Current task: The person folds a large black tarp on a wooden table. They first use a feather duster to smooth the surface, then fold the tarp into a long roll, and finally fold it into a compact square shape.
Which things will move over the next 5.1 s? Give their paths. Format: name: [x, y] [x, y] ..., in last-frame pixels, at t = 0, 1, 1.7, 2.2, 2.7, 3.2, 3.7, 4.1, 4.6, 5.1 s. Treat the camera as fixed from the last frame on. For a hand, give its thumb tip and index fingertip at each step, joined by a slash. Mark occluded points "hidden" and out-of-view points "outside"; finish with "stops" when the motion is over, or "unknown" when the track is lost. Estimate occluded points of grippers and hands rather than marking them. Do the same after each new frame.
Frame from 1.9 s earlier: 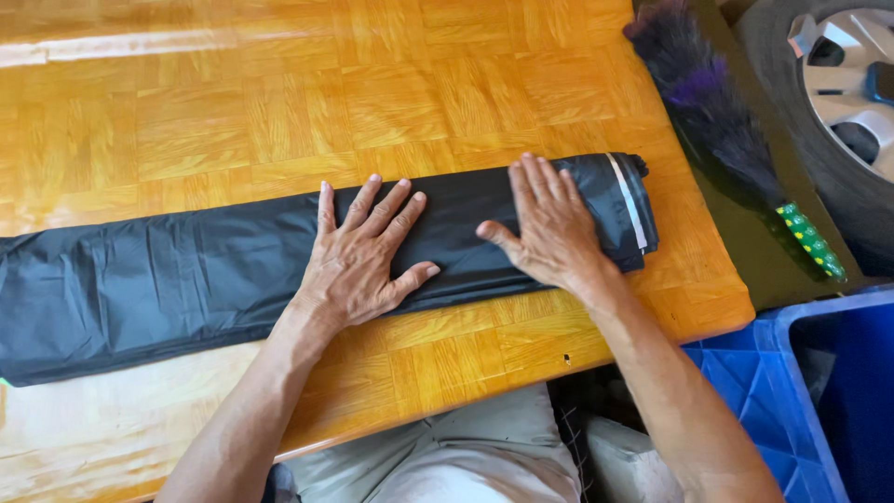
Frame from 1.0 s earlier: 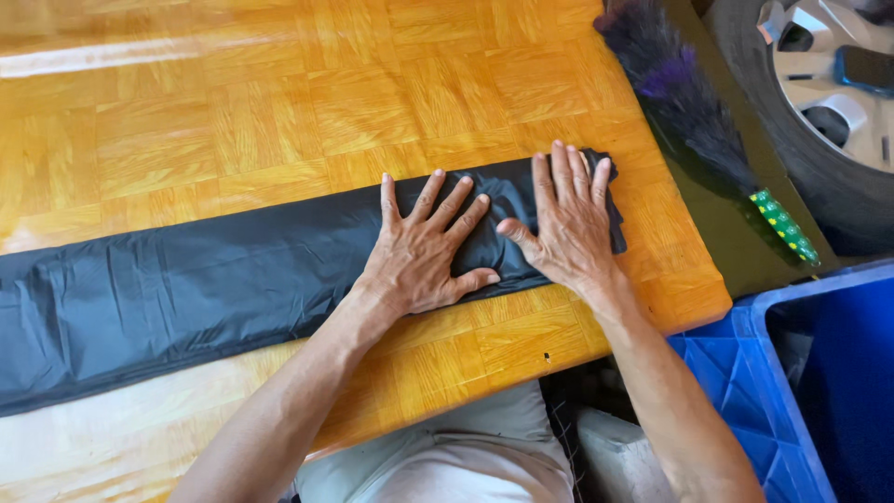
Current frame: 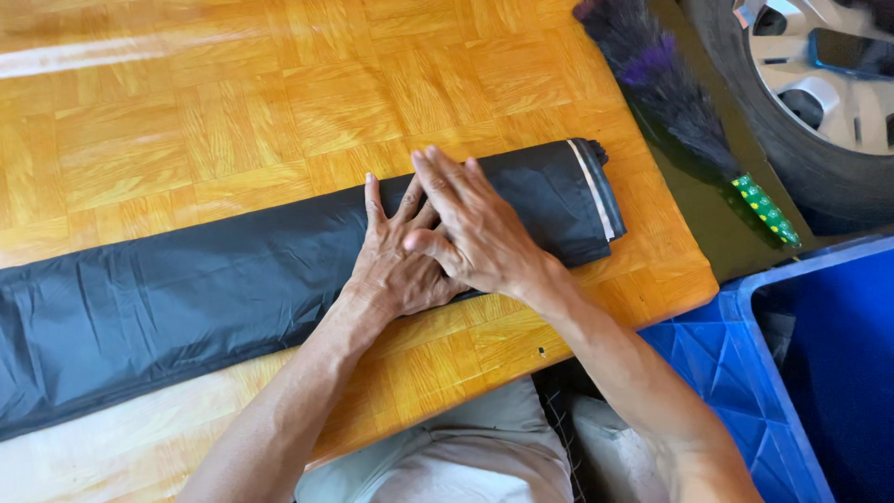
folded black tarp: [279, 282] [279, 281] [276, 279] [287, 280] [275, 284] [271, 286] [268, 284] [266, 288] [274, 286] [340, 264]
left hand: [478, 281]/[476, 197] [481, 279]/[449, 182] [487, 283]/[459, 184] [485, 282]/[460, 183] [417, 274]/[373, 197] [391, 277]/[355, 203] [398, 281]/[352, 203] [382, 284]/[351, 202] [421, 288]/[359, 197] [438, 262]/[385, 189]
right hand: [410, 251]/[423, 158] [430, 223]/[462, 139] [508, 193]/[558, 115] [487, 222]/[505, 148] [485, 213]/[505, 156] [335, 268]/[348, 164] [443, 205]/[483, 147] [339, 291]/[339, 195] [473, 240]/[479, 175] [526, 223]/[532, 164]

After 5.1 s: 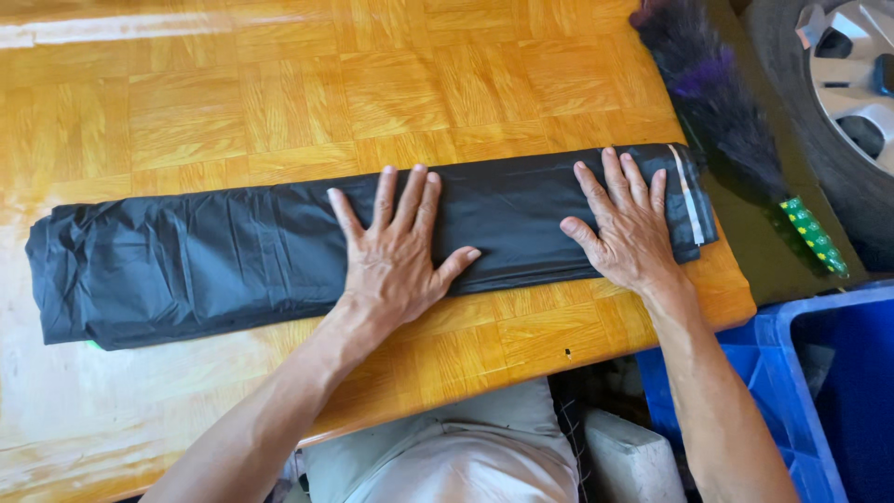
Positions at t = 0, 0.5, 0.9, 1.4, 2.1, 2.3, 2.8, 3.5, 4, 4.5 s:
left hand: [477, 250]/[433, 174] [452, 259]/[398, 180] [451, 258]/[397, 179] [426, 249]/[398, 181] [375, 255]/[325, 191] [375, 254]/[325, 191] [373, 254]/[325, 192] [375, 255]/[323, 191] [293, 250]/[228, 195] [286, 256]/[235, 200]
right hand: [567, 222]/[579, 164] [437, 233]/[449, 147] [458, 227]/[480, 151] [398, 262]/[398, 170] [468, 230]/[481, 167] [433, 232]/[460, 161] [374, 235]/[398, 158] [369, 258]/[374, 178] [379, 251]/[384, 181] [243, 285]/[252, 193]

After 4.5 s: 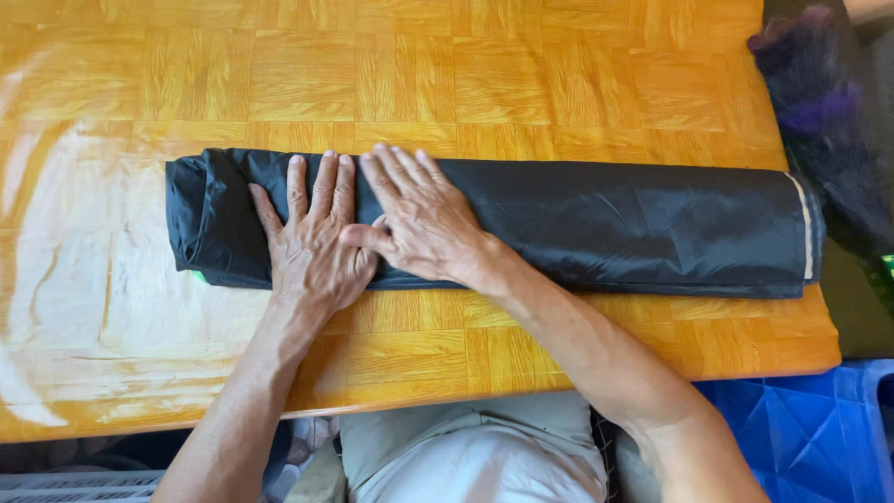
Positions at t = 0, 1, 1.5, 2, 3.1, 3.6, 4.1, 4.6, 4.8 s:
left hand: [385, 224]/[344, 162] [344, 200]/[276, 153] [342, 208]/[265, 155] [345, 211]/[266, 150] [350, 212]/[244, 152] [325, 225]/[218, 166] [392, 204]/[302, 141] [580, 245]/[588, 184] [580, 244]/[589, 192]
right hand: [345, 245]/[363, 158] [404, 289]/[412, 165] [406, 291]/[413, 164] [408, 297]/[411, 168] [508, 292]/[524, 172] [536, 285]/[563, 171] [538, 279]/[572, 167] [557, 257]/[601, 167] [616, 226]/[641, 171]

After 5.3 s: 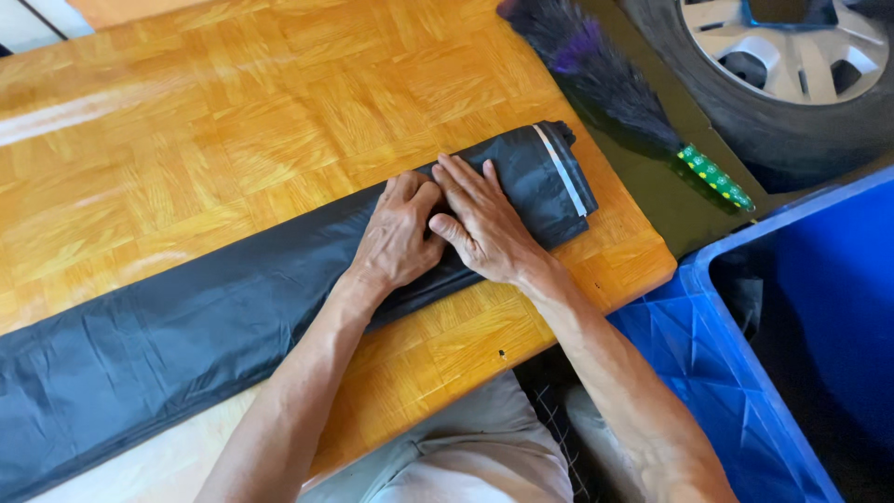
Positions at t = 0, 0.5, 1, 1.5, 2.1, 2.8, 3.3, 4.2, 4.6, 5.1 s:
folded black tarp: [279, 300] [266, 303] [257, 309] [245, 315] [214, 329] [218, 327] [218, 328] [223, 326] [206, 328] [208, 335]
left hand: [445, 227]/[439, 211] [466, 237]/[458, 203] [465, 236]/[461, 199] [464, 238]/[456, 182] [395, 204]/[382, 181] [377, 189]/[370, 173] [381, 220]/[382, 214] [399, 231]/[389, 201] [400, 237]/[389, 201] [365, 240]/[363, 195]
right hand: [431, 221]/[435, 170] [570, 260]/[555, 236] [488, 203]/[520, 181] [497, 232]/[492, 211] [467, 294]/[431, 225] [374, 236]/[392, 178] [379, 240]/[391, 182] [498, 286]/[506, 243] [485, 252]/[472, 223] [374, 230]/[371, 187]

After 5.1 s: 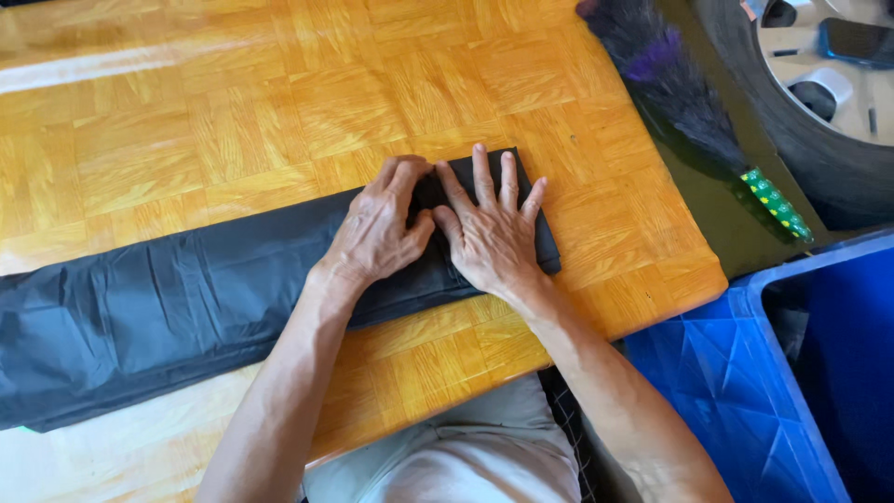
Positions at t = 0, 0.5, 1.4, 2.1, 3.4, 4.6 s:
folded black tarp: [272, 285] [272, 285] [265, 286] [281, 283] [316, 263] [302, 284]
black pouch with green zipper: hidden hidden hidden outside outside [263, 103]
left hand: [432, 214]/[436, 169] [436, 260]/[414, 197] [445, 293]/[417, 232] [426, 306]/[381, 255] outside [320, 142]/[329, 134]
right hand: [443, 205]/[444, 162] [433, 210]/[436, 163] [416, 215]/[432, 161] [398, 249]/[432, 163] [394, 245]/[433, 163] [410, 253]/[451, 174]

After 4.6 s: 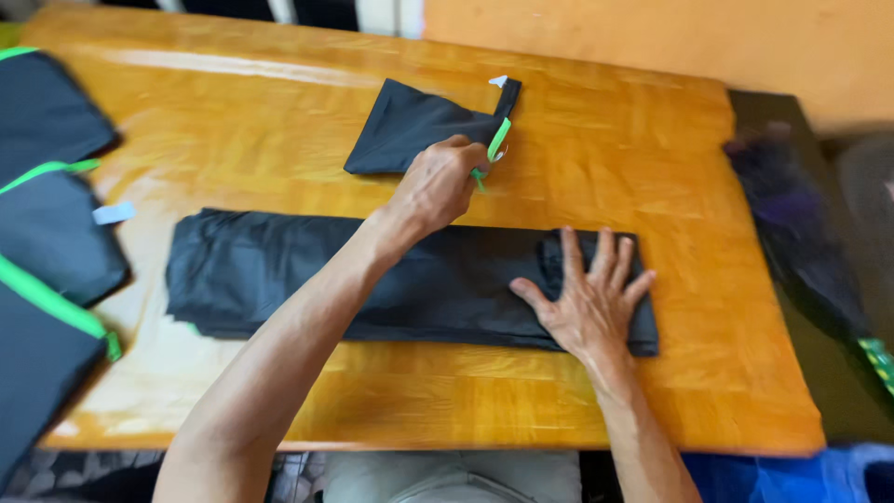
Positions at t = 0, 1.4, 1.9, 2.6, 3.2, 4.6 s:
folded black tarp: [412, 284] [397, 276] [393, 276] [388, 280] [382, 278] [350, 276]
black pouch with green zipper: [422, 133] [560, 157] stops
left hand: [468, 175]/[478, 170] [523, 203]/[535, 189] [521, 204]/[533, 191] [531, 247]/[528, 246] [528, 246]/[533, 241] [520, 242]/[525, 227]
right hand: [513, 286]/[567, 231] [511, 277]/[568, 235] [511, 277]/[567, 236] [512, 281]/[563, 240] [608, 290]/[649, 262] [545, 296]/[583, 274]

